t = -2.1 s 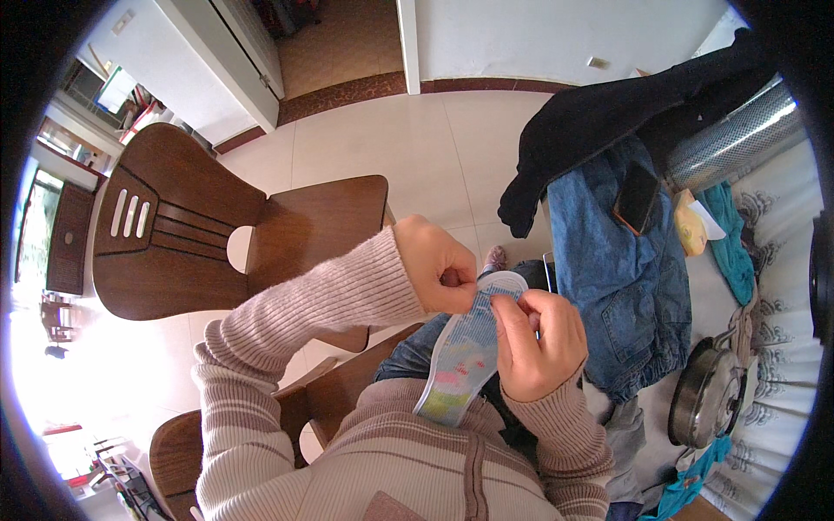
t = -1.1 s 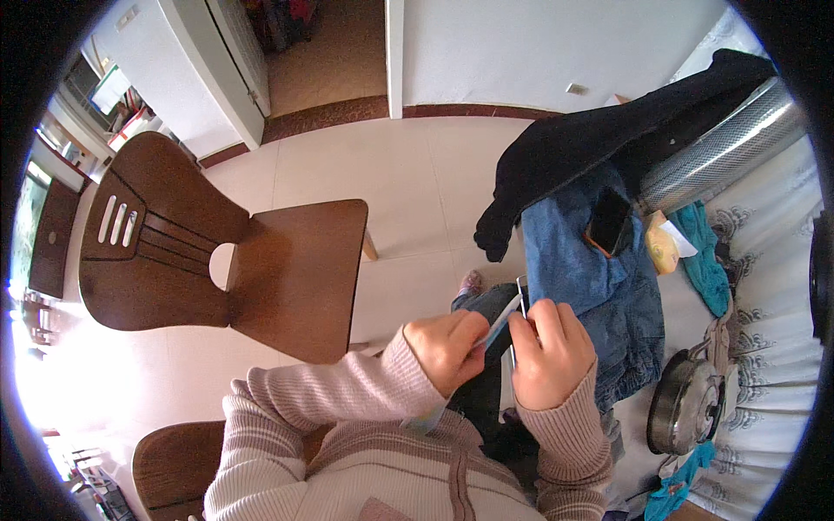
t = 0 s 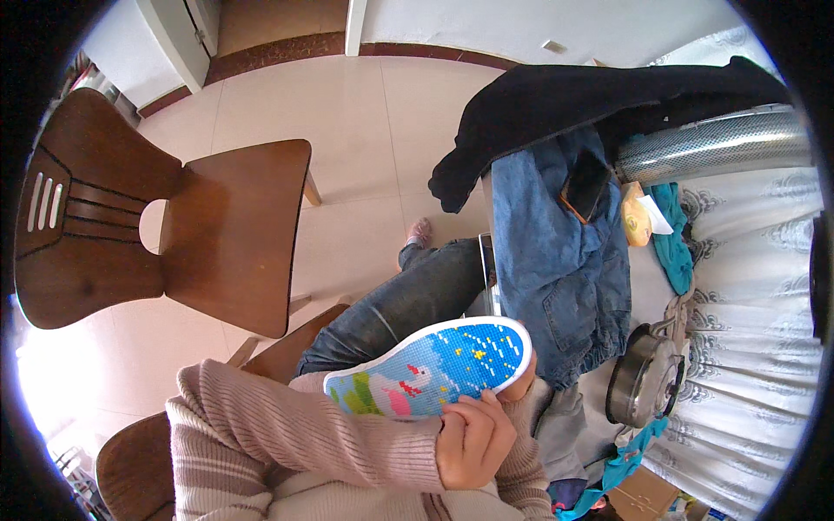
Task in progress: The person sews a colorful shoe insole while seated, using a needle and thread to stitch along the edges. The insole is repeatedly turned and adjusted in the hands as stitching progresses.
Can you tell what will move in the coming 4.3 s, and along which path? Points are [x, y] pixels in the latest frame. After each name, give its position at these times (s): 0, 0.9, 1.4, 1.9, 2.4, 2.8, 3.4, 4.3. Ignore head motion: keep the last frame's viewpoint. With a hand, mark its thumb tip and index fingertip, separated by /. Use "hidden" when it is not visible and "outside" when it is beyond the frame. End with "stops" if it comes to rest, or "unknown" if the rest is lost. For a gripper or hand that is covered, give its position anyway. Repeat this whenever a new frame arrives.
colorful embroidered shoe insole: [430, 369] [427, 368] [474, 348] [453, 362] [444, 358] [440, 355] [427, 348] [425, 352]
left hand: [482, 396]/[483, 393] [483, 398]/[481, 392] [445, 380]/[452, 358] [428, 348]/[427, 334] [415, 327]/[416, 316] [422, 324]/[423, 298] [407, 310]/[417, 291] [414, 315]/[425, 300]
right hand: [477, 363]/[478, 354] [464, 361]/[462, 348] [480, 361]/[491, 354] [462, 354]/[475, 345] [473, 339]/[486, 330] [464, 327]/[477, 318] [448, 327]/[459, 320] [441, 337]/[453, 321]

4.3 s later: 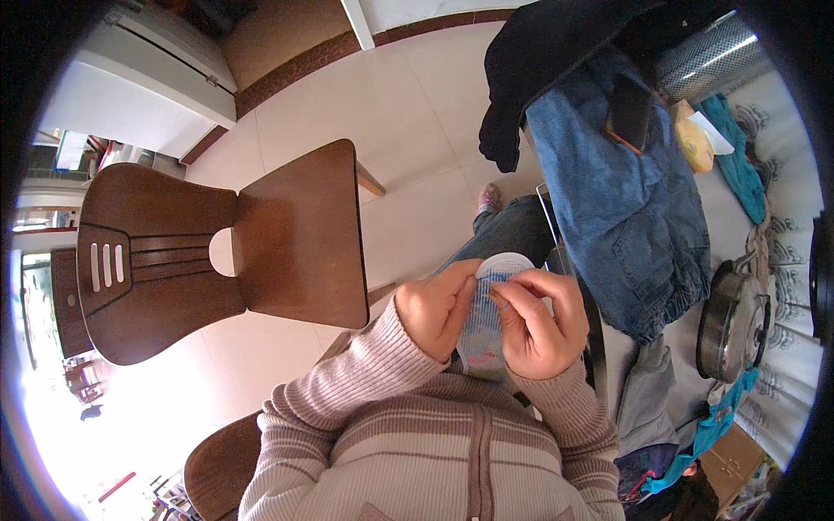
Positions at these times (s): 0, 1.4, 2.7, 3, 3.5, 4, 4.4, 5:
colorful embroidered shoe insole: [483, 319] [488, 322] [499, 325] [499, 325] [499, 326] [500, 326] [501, 324] [535, 282]
left hand: [468, 283]/[479, 265] [473, 288]/[482, 267] [492, 306]/[468, 294] [494, 305]/[471, 290] [495, 305]/[471, 290] [494, 306]/[473, 294] [495, 308]/[481, 300] [510, 321]/[533, 292]
right hand: [498, 301]/[504, 283] [502, 296]/[508, 283] [515, 299]/[521, 294] [517, 298]/[525, 292] [517, 298]/[522, 290] [518, 299]/[523, 290] [519, 306]/[520, 296] [546, 309]/[550, 299]

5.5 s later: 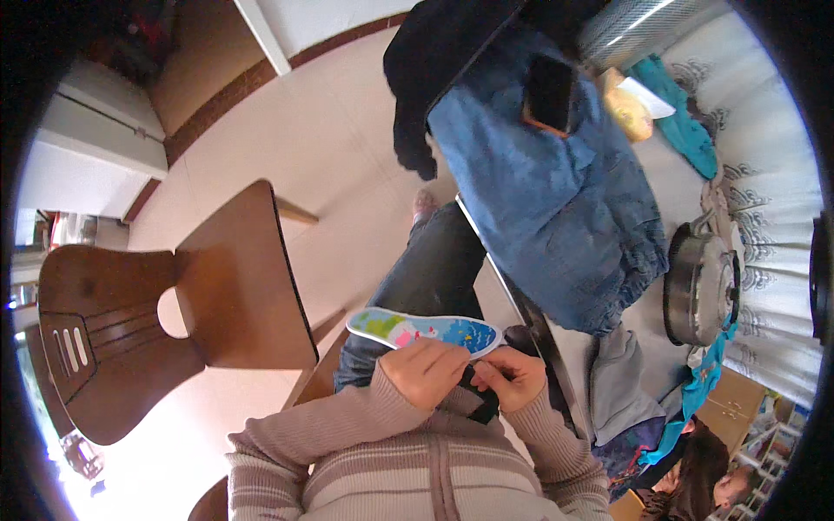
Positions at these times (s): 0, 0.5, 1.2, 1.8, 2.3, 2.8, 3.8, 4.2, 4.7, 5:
colorful embroidered shoe insole: [427, 332] [409, 336] [406, 336] [401, 333] [402, 333] [405, 337] [421, 342] [406, 332] [392, 378] [390, 381]
left hand: [453, 370]/[460, 356] [447, 378]/[445, 366] [435, 380]/[437, 374] [423, 382]/[434, 369] [426, 389]/[435, 370] [430, 399]/[438, 376] [440, 357]/[431, 308] [426, 289]/[426, 273] [399, 336]/[408, 312] [398, 343]/[404, 324]
right hand: [480, 366]/[477, 363] [462, 380]/[460, 379] [452, 380]/[451, 381] [448, 379]/[443, 379] [448, 382]/[448, 377] [449, 384]/[450, 376] [464, 348]/[468, 339] [485, 266]/[495, 249] [452, 315]/[462, 298] [451, 314]/[458, 300]

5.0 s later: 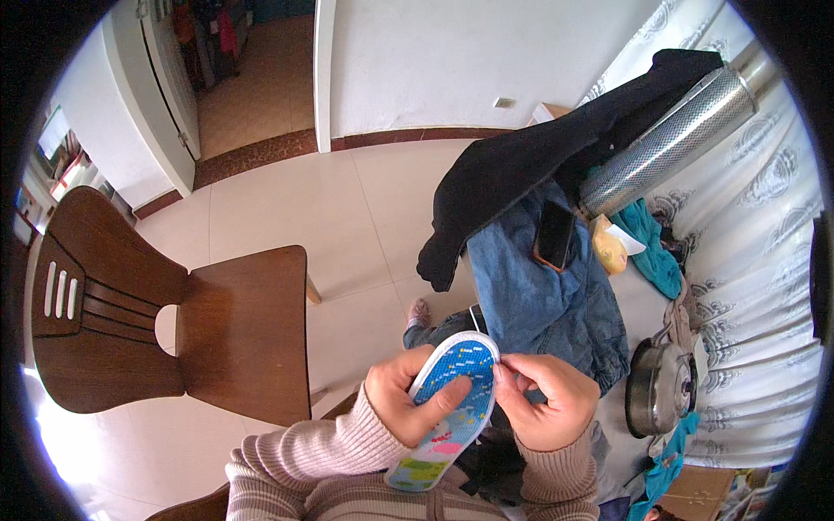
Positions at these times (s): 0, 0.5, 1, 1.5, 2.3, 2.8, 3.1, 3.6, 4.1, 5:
colorful embroidered shoe insole: [450, 414] [449, 412] [454, 410] [464, 417] [465, 421] [462, 425] [463, 426] [466, 427] stops
left hand: [466, 384]/[461, 378] [466, 384]/[461, 369] [472, 369]/[467, 352] [481, 383]/[471, 350] [477, 385]/[474, 366] [470, 393]/[470, 375] [474, 395]/[471, 378] [474, 394]/[474, 377] [472, 389]/[471, 376] [477, 391]/[478, 370]
right hand: [500, 370]/[509, 359] [497, 365]/[505, 358] [503, 363]/[507, 336] [495, 375]/[495, 362] [493, 375]/[487, 367] [482, 386]/[490, 376] [481, 389]/[492, 377] [485, 384]/[493, 378] [485, 380]/[494, 376] [480, 374]/[487, 369]

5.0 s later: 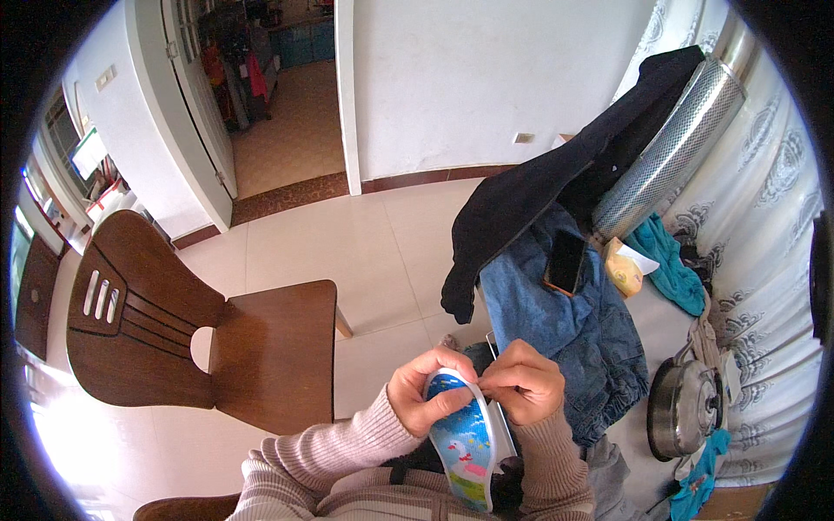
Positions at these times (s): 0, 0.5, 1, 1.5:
colorful embroidered shoe insole: [461, 438] [452, 446] stops
left hand: [468, 398]/[470, 379] [452, 396]/[452, 384] [449, 398]/[446, 393] [449, 400]/[448, 395]
right hand: [477, 386]/[481, 380] [461, 394]/[463, 385] [457, 399]/[459, 393] [450, 405]/[454, 399]

